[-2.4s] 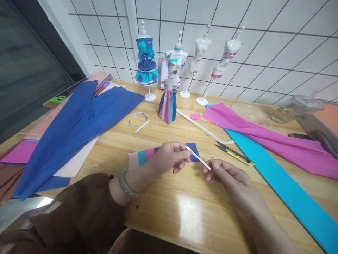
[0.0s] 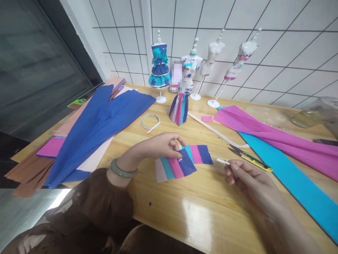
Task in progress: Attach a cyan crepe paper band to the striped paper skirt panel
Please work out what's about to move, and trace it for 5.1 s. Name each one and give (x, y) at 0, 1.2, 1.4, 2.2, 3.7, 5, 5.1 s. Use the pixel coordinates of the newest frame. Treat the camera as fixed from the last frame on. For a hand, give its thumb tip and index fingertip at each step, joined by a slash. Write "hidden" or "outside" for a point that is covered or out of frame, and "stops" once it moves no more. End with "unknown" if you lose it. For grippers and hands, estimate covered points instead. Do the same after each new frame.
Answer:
short white double-sided tape strip: (223, 162) (232, 155) (233, 155) (231, 157) (270, 147) (258, 147) (257, 147)
striped paper panel with a speck on its blue stripe: (175, 167) (184, 186) (186, 186) (191, 177) (220, 150) (214, 154) (214, 154)
striped paper panel: (194, 154) (194, 154) (194, 154) (194, 154) (193, 159) (179, 164) (179, 164)
left hand: (182, 159)/(185, 149) (195, 182)/(198, 168) (195, 183)/(201, 169) (200, 170)/(200, 162) (181, 154)/(181, 150) (181, 145)/(185, 145) (186, 150)/(190, 150)
right hand: (230, 165)/(228, 171) (237, 160)/(227, 164) (236, 160)/(226, 164) (232, 163)/(221, 160) (264, 155)/(250, 147) (256, 156)/(246, 148) (256, 156)/(247, 148)

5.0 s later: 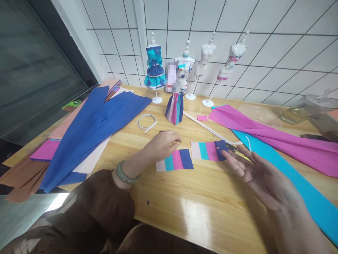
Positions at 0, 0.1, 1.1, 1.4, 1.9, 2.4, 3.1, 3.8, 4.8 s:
short white double-sided tape strip: (249, 143) (249, 143) (206, 161) (205, 162) (202, 161) (210, 155) (196, 158) (194, 161) (193, 161)
striped paper panel: (175, 161) (175, 161) (175, 161) (175, 161) (175, 161) (175, 161) (180, 180) stops
left hand: (177, 143)/(181, 144) (182, 148)/(186, 148) (199, 160)/(197, 164) (196, 159)/(194, 164) (192, 154)/(193, 158) unknown
right hand: (248, 152)/(238, 144) (248, 151)/(239, 144) (217, 163)/(216, 172) (215, 164)/(212, 169) (212, 173)/(213, 174) (218, 164)/(219, 168) (209, 170)/(207, 167) (204, 168)/(204, 170) (202, 166)/(202, 172)

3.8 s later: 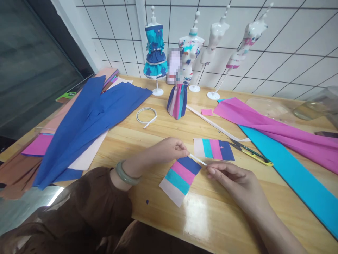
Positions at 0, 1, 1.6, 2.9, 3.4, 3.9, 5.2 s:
left hand: (190, 153)/(187, 157) (186, 152)/(186, 155) (182, 152)/(181, 155) (181, 152)/(181, 156) (180, 153)/(181, 156) (180, 154)/(180, 156) (175, 146)/(179, 145)
right hand: (209, 169)/(207, 170) (206, 165)/(205, 171) (201, 162)/(203, 155) (199, 163)/(200, 157) (198, 163)/(200, 157) (208, 163)/(206, 158) (193, 172)/(182, 158)

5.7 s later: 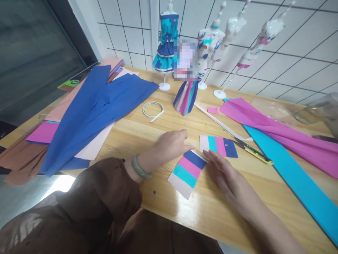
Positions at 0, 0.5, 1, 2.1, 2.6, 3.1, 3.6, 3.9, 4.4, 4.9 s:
short white double-sided tape strip: (199, 155) (197, 154) (190, 149) (194, 152) (187, 141) (187, 140) (188, 141) (189, 140) (188, 140) hidden
left hand: (193, 147)/(185, 139) (190, 146)/(184, 139) (190, 146)/(185, 139) (186, 138)/(184, 142) (187, 139)/(184, 141) (187, 138)/(184, 140) (188, 138)/(184, 141) (187, 138)/(184, 140) (186, 139)/(184, 140) (185, 139)/(184, 141)
right hand: (218, 174)/(207, 152) (222, 182)/(208, 162) (205, 169)/(193, 152) (205, 160)/(200, 152) (194, 150)/(187, 141) (193, 151)/(187, 139) (194, 150)/(186, 140) (193, 151)/(187, 140) (194, 149)/(187, 138) (191, 150)/(182, 136)

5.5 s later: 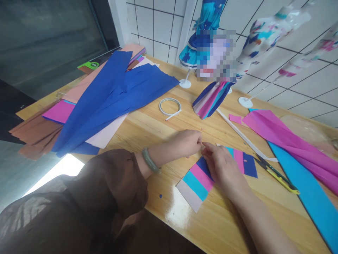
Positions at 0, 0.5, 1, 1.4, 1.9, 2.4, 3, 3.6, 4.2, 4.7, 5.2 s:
short white double-sided tape strip: hidden hidden (201, 147) (203, 150) (205, 154) (256, 201) (269, 168) (277, 146) (279, 143) stops
striped paper panel with a speck on its blue stripe: (237, 159) (237, 159) (237, 159) (237, 159) (237, 159) (237, 159) (237, 159) (237, 159) (237, 159) (259, 159) (237, 150)
left hand: (203, 145)/(200, 146) (201, 145)/(199, 147) (203, 145)/(200, 147) (203, 146)/(200, 147) (202, 145)/(199, 147) (202, 145)/(198, 146) (204, 145)/(198, 146) (202, 144)/(197, 146) (202, 145)/(197, 146) (219, 150)/(219, 131) (232, 151)/(222, 150)
right hand: (206, 157)/(200, 144) (205, 158)/(199, 142) (206, 157)/(202, 146) (205, 157)/(200, 146) (213, 162)/(210, 150) (261, 207)/(256, 189) outside (281, 138)/(275, 129) (250, 164)/(254, 152) (277, 166)/(278, 143) (253, 159)/(250, 141)

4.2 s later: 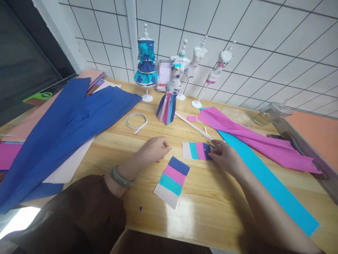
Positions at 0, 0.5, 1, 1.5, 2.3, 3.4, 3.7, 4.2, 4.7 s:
striped paper panel with a speck on its blue stripe: (198, 151) (198, 147) (187, 145) (187, 146) stops
left hand: (170, 148)/(168, 150) (180, 148)/(178, 133) (185, 147)/(181, 148) (183, 153)/(184, 150) (180, 154)/(184, 143) (178, 155)/(183, 146) (178, 155)/(182, 148) (177, 155)/(181, 150) (178, 155)/(182, 148)
right hand: (209, 152)/(210, 142) (213, 148)/(212, 132) (200, 148)/(200, 135) (189, 156)/(197, 142) (190, 158)/(194, 145) (189, 159)/(192, 145) stops

